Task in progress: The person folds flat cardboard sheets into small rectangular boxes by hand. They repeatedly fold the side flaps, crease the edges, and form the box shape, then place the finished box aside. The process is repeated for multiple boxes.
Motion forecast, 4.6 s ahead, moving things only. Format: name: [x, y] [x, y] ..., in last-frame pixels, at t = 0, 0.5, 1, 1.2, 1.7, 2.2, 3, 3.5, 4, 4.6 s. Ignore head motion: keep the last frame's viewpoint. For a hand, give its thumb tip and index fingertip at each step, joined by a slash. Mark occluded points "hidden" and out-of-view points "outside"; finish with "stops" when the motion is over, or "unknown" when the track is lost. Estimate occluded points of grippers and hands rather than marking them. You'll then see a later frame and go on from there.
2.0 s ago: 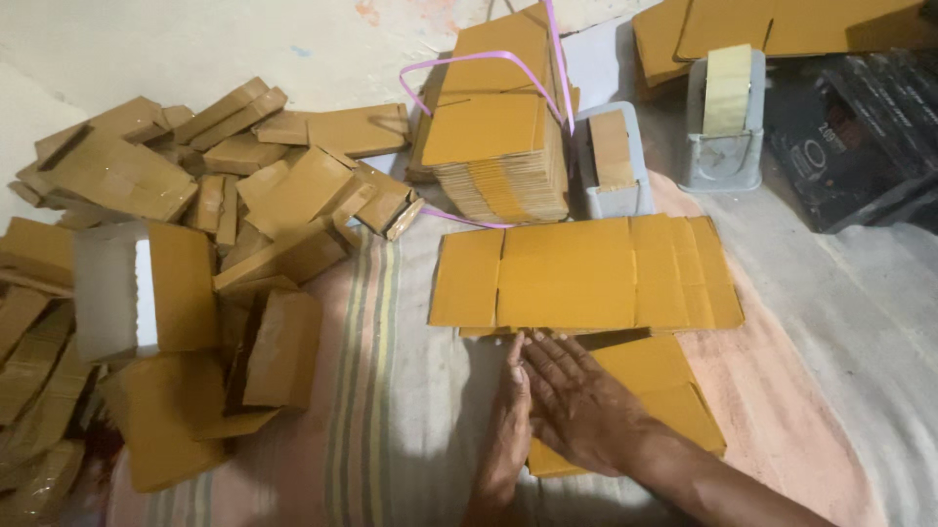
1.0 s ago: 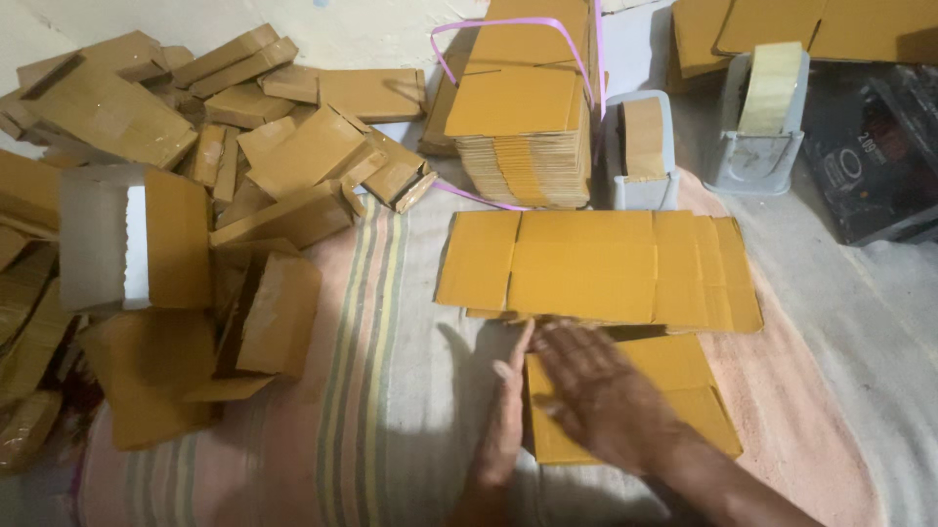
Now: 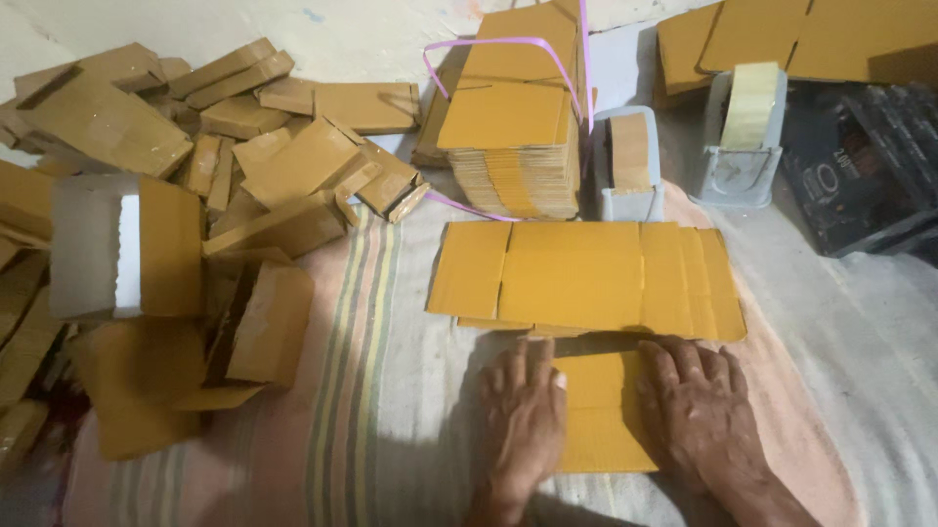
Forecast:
left hand: [556, 374]/[541, 336] [591, 442]/[544, 375] [676, 481]/[637, 360] [651, 482]/[616, 370] [669, 481]/[623, 370] [611, 419]/[588, 361] [578, 395]/[568, 353] [568, 389]/[547, 347] [565, 391]/[550, 348] [575, 399]/[550, 350]
right hand: [647, 385]/[652, 341] [650, 383]/[657, 343] [654, 385]/[658, 341] [656, 385]/[658, 336] [647, 392]/[654, 338] [630, 405]/[636, 380] [638, 458]/[643, 362] [614, 392]/[626, 326] [574, 386]/[589, 337] [592, 391]/[608, 333]

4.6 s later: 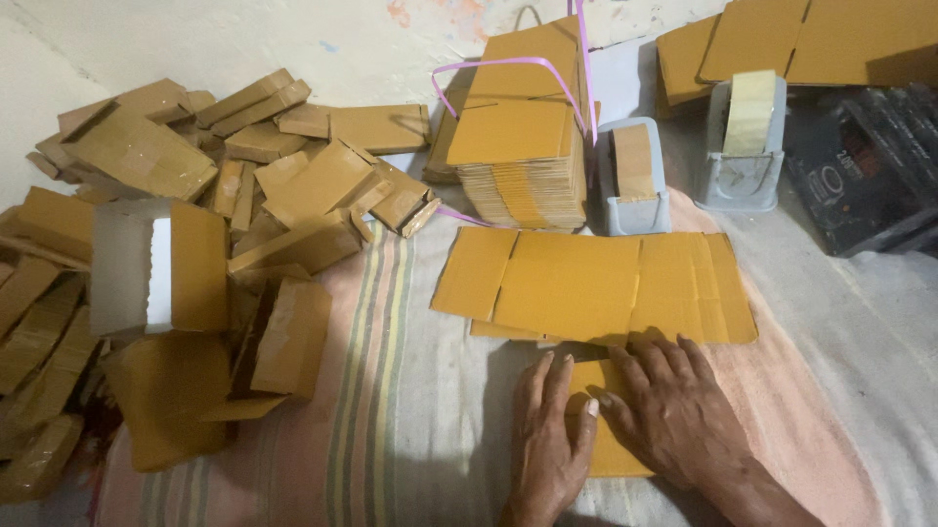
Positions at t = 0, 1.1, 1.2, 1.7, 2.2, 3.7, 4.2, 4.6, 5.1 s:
small brown cardboard box: [610, 416] [609, 416] [610, 417] [610, 416] [622, 419] [623, 419] [623, 419] [622, 418] [630, 414]
left hand: [589, 405]/[562, 357] [590, 410]/[563, 360] [589, 404]/[563, 362] [579, 396]/[564, 354] [609, 382]/[583, 370] [609, 376]/[580, 353] [605, 386]/[579, 366] [595, 379]/[583, 360] [603, 389]/[592, 355]
right hand: [605, 397]/[619, 339] [603, 400]/[617, 341] [606, 403]/[617, 347] [613, 395]/[637, 341] [635, 396]/[642, 346] [634, 389]/[641, 343] [633, 391]/[644, 346] [655, 388]/[645, 344] [650, 396]/[647, 342]

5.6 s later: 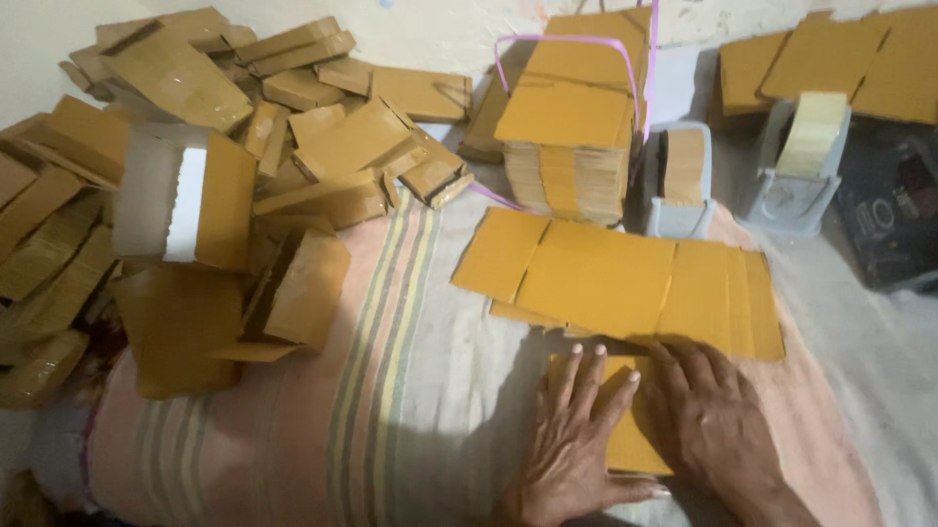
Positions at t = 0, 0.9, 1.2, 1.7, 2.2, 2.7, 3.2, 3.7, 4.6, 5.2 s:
small brown cardboard box: [638, 414] [641, 413] [645, 414] [647, 410] [650, 407] [664, 422] [670, 439] [669, 460] hidden hidden
left hand: [656, 497]/[626, 378] [636, 491]/[624, 400] [625, 487]/[612, 398] [650, 485]/[637, 409] [603, 425]/[544, 362] [600, 425]/[548, 362] [591, 432]/[558, 372] [596, 439]/[554, 378] [559, 306]/[558, 294] [495, 255]/[474, 257]
right hand: [652, 398]/[662, 346] [648, 473]/[658, 398] [667, 481]/[683, 403] [658, 479]/[665, 408] [749, 434]/[750, 391] [744, 466]/[756, 414] [744, 463]/[796, 396] [754, 460]/[770, 398] [514, 401]/[520, 345] [650, 305]/[680, 281]

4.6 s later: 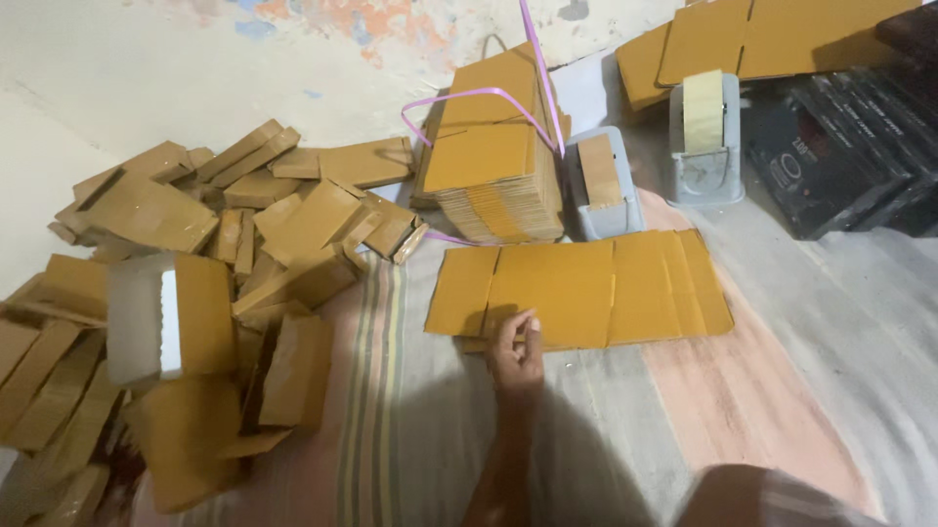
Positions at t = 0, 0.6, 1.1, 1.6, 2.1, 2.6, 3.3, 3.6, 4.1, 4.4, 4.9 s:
brown cardboard box blank: [554, 294] [578, 292] [604, 365] [614, 398] [632, 356] [636, 391] [624, 394] [636, 393] [631, 391] [624, 395] [634, 389]
left hand: [532, 326]/[531, 314] [468, 291]/[451, 297] [449, 400]/[466, 384] [441, 444]/[427, 363] [491, 364]/[501, 317] [552, 360]/[551, 330] [484, 421]/[541, 358] [546, 387]/[539, 341] [536, 381]/[536, 336] [537, 385]/[531, 339] [608, 361]/[588, 319]
right hand: [493, 433]/[494, 375] [618, 302]/[643, 271] [708, 376]/[713, 328] [771, 340]/[715, 278] [814, 357]/[718, 300] [675, 346]/[682, 315] [719, 332]/[669, 343] [708, 333]/[668, 335] [544, 425]/[546, 347] [597, 405]/[593, 333] [634, 381]/[643, 315]

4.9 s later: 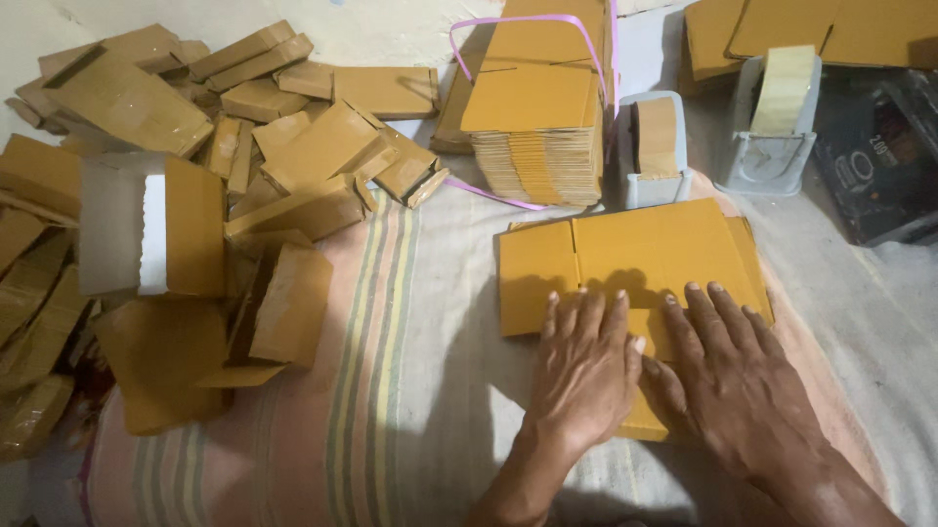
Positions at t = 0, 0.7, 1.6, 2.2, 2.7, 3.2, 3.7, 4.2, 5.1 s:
left hand: [630, 340]/[613, 294] [586, 322]/[562, 286] [616, 342]/[592, 294] [601, 327]/[587, 311] [601, 330]/[589, 314] [602, 330]/[590, 318] [596, 335]/[583, 318] [599, 330]/[589, 324] [588, 327]/[581, 313]
right hand: [658, 365]/[676, 299] [654, 369]/[672, 297] [657, 367]/[672, 301] [606, 355]/[599, 288] [670, 344]/[678, 312] [681, 343]/[678, 327] [607, 339]/[604, 320] [670, 326]/[696, 331] [579, 444]/[603, 350]

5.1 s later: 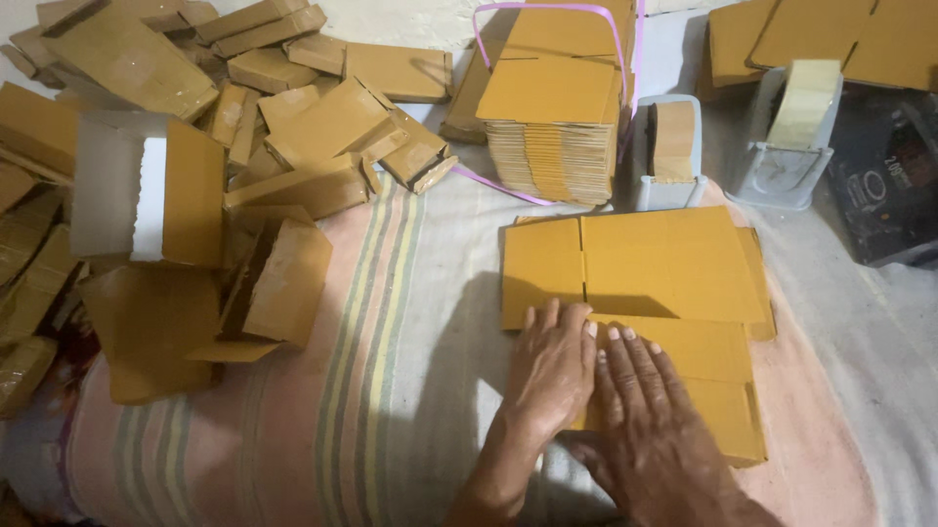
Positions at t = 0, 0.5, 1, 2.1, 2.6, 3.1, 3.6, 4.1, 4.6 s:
brown cardboard box blank: [657, 384] [658, 382] [650, 381] [652, 379] [647, 381] stops
left hand: [589, 326]/[582, 313] [590, 330]/[583, 316] [589, 332]/[579, 312] [635, 348]/[602, 289] [605, 367]/[560, 307] [600, 379]/[565, 319] [590, 383]/[572, 326] [586, 381]/[572, 330] [631, 381]/[620, 325]
right hand: [573, 442]/[605, 351] [704, 444]/[734, 361] [626, 439]/[674, 331] [640, 453]/[679, 338] [673, 414]/[678, 336] [678, 423]/[694, 336] [617, 419]/[632, 338] [589, 422]/[611, 342] [648, 399]/[659, 332]

